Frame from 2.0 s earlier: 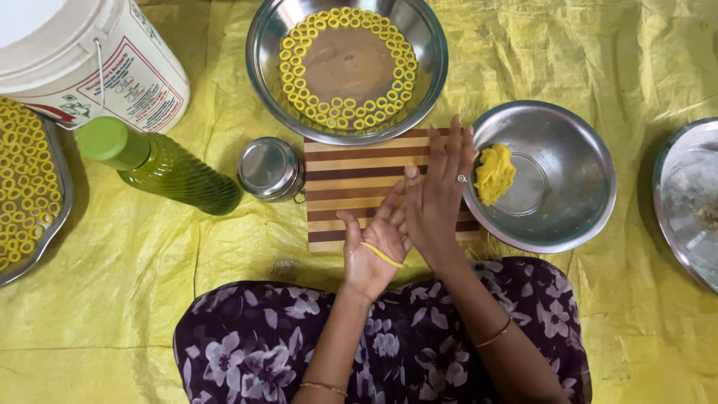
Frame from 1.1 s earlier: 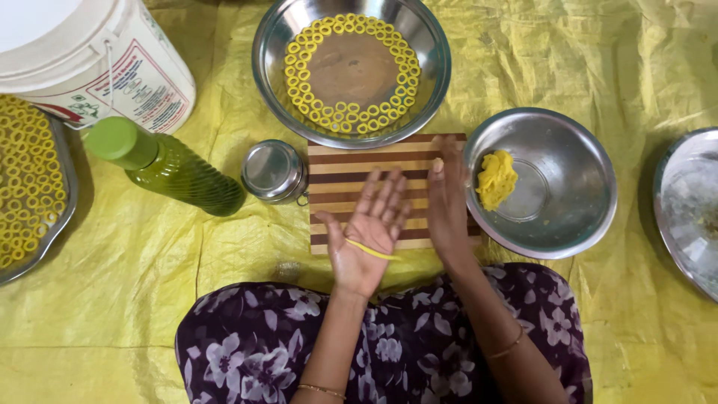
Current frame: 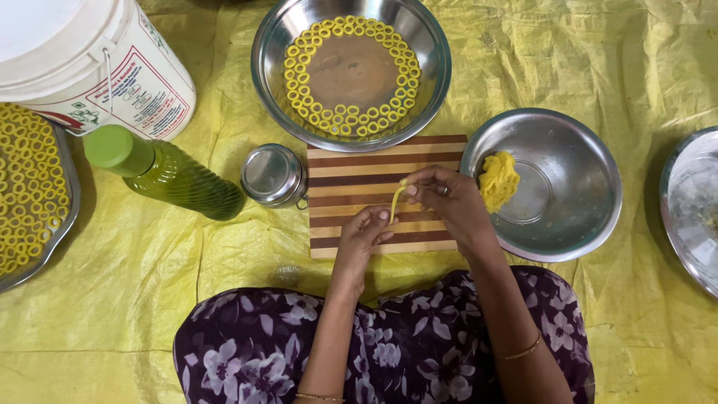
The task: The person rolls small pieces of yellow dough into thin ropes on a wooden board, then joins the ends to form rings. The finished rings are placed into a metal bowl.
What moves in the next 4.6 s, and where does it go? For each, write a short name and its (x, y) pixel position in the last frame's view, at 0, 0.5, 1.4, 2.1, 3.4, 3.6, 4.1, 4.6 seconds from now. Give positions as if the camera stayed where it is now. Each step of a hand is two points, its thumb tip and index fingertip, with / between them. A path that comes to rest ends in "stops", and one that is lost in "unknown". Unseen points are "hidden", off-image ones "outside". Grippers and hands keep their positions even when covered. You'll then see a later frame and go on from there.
small yellow dough piece: (396, 199) (384, 204) (394, 208) stops
left hand: (385, 212)/(395, 214) (376, 210)/(379, 206) (386, 214)/(389, 205) (383, 216)/(388, 206) (394, 217)/(391, 213) (388, 216)/(388, 217) (386, 218)/(389, 222) (390, 221)/(392, 213)
right hand: (412, 192)/(409, 182) (405, 213)/(401, 206) (398, 212)/(404, 203) (402, 213)/(404, 204) (508, 184)/(497, 179) (504, 186)/(496, 183) (496, 181)/(488, 174) (405, 214)/(395, 203)

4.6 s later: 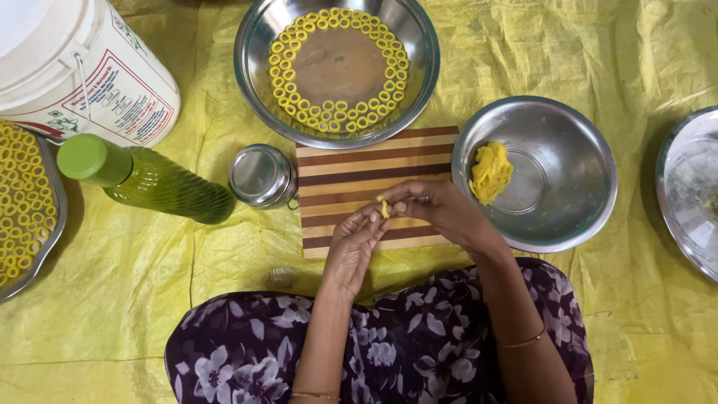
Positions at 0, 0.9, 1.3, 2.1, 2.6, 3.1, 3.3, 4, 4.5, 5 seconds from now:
small yellow dough piece: (384, 208) (317, 128) (309, 107) (309, 105) hidden hidden hidden hidden hidden hidden
left hand: (381, 217)/(383, 209) (317, 131)/(317, 129) (305, 102)/(310, 100) (306, 102)/(312, 106) (346, 137)/(351, 121) (322, 187)/(322, 177) (326, 192)/(327, 183) (330, 199)/(331, 190) stops
right hand: (395, 210)/(385, 199) (390, 190)/(391, 181) (399, 189)/(396, 184) (393, 188)/(392, 186) (392, 185)/(392, 181) (390, 197)/(386, 187) (421, 185)/(414, 176) (480, 184)/(476, 174) (510, 177)/(511, 176) (497, 186)/(505, 188)

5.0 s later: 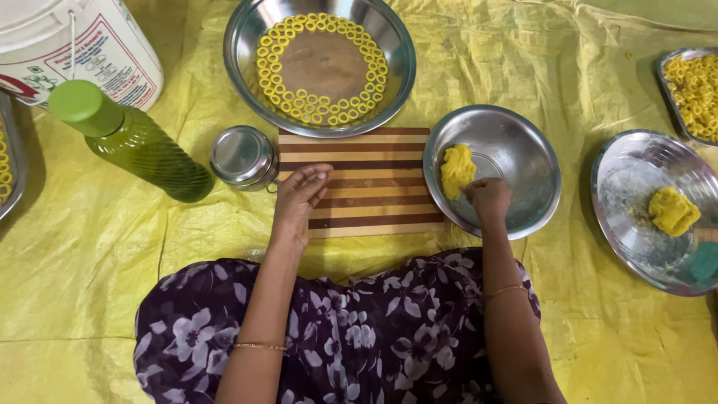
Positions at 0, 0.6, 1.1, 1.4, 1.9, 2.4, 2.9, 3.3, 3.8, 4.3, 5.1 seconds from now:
small yellow dough piece: hidden hidden hidden hidden (330, 198) (348, 214) (366, 231) hidden hidden hidden hidden
left hand: (326, 175)/(326, 169) (324, 174)/(326, 169) (326, 170)/(329, 169) (315, 163)/(322, 160) (281, 165)/(323, 147) (314, 162)/(316, 139) (338, 181)/(379, 165) (337, 197)/(389, 191) (345, 202)/(379, 192) (349, 195)/(378, 183) (341, 194)/(373, 179)
right hand: (462, 187)/(468, 190) (454, 193)/(467, 197) (468, 184)/(464, 188) (462, 178)/(456, 169) (349, 244)/(336, 197) (358, 241)/(320, 210) (370, 175)/(381, 142) (377, 157)/(392, 123) (368, 175)/(383, 134) (345, 201)/(352, 163) (350, 188)/(369, 150)

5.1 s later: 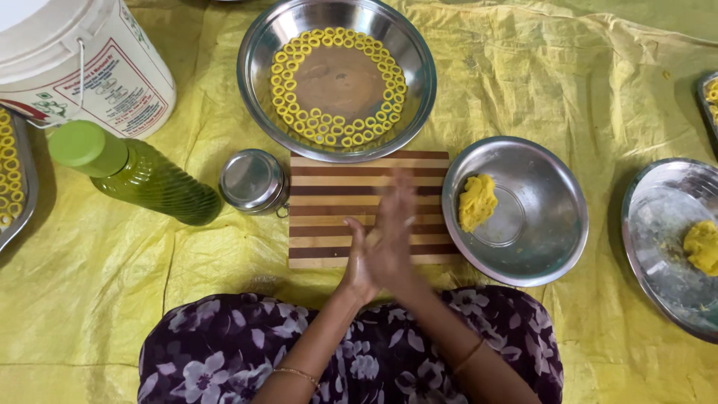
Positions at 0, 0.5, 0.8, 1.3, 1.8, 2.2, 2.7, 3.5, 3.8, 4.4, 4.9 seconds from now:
small yellow dough piece: hidden hidden (387, 257) (390, 263) (393, 270) (394, 270) (394, 269) (389, 263) (389, 263) (389, 264) (383, 260)
left hand: (349, 222)/(384, 202) (360, 222)/(390, 198) (343, 216)/(409, 211) (335, 214)/(391, 206) (358, 221)/(419, 217) (367, 232)/(393, 197) (356, 218)/(419, 215) (350, 216)/(410, 208) (349, 218)/(391, 203) (351, 214)/(417, 209) (370, 220)/(398, 196)
right hand: (359, 221)/(382, 182) (352, 224)/(365, 187) (389, 183)/(409, 148) (370, 217)/(383, 177) (417, 187)/(436, 155) (330, 253)/(347, 207) (413, 189)/(432, 155) (423, 183)/(438, 150) (357, 223)/(381, 181) (419, 177)/(439, 145) (364, 207)/(395, 190)

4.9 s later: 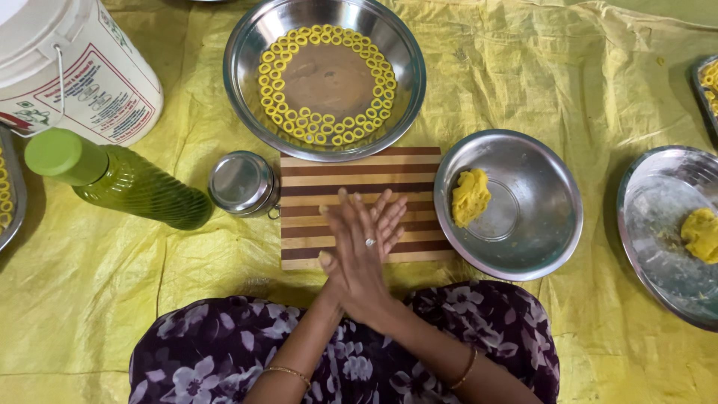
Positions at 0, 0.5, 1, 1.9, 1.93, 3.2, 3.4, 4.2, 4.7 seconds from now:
small yellow dough piece: (373, 255) (368, 251) (374, 255) (376, 201) (377, 201) (378, 205) (379, 205) (380, 209) (376, 201)
left hand: (358, 217)/(388, 190) (340, 213)/(393, 206) (330, 210)/(386, 195) (358, 194)/(374, 197) (360, 196)/(375, 200) (372, 212)/(376, 203) (372, 212)/(376, 204) (369, 217)/(372, 210) (371, 205)/(377, 196)
right hand: (354, 203)/(386, 185) (368, 203)/(383, 163) (371, 190)/(394, 157) (393, 198)/(391, 188) (395, 196)/(393, 186) (391, 213)/(390, 202) (392, 212)/(391, 202) (392, 210)/(391, 200) (483, 183)/(468, 173)

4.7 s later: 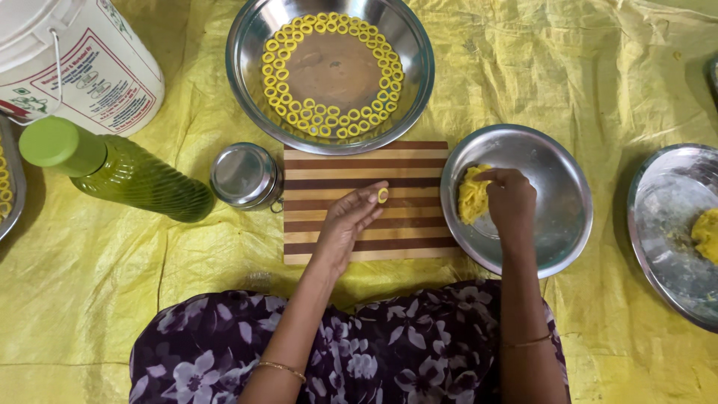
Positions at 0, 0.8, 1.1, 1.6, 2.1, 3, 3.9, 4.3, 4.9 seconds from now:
right hand: (493, 178)/(478, 168) (403, 198)/(391, 186) (396, 202)/(389, 188) (392, 205)/(389, 194) stops

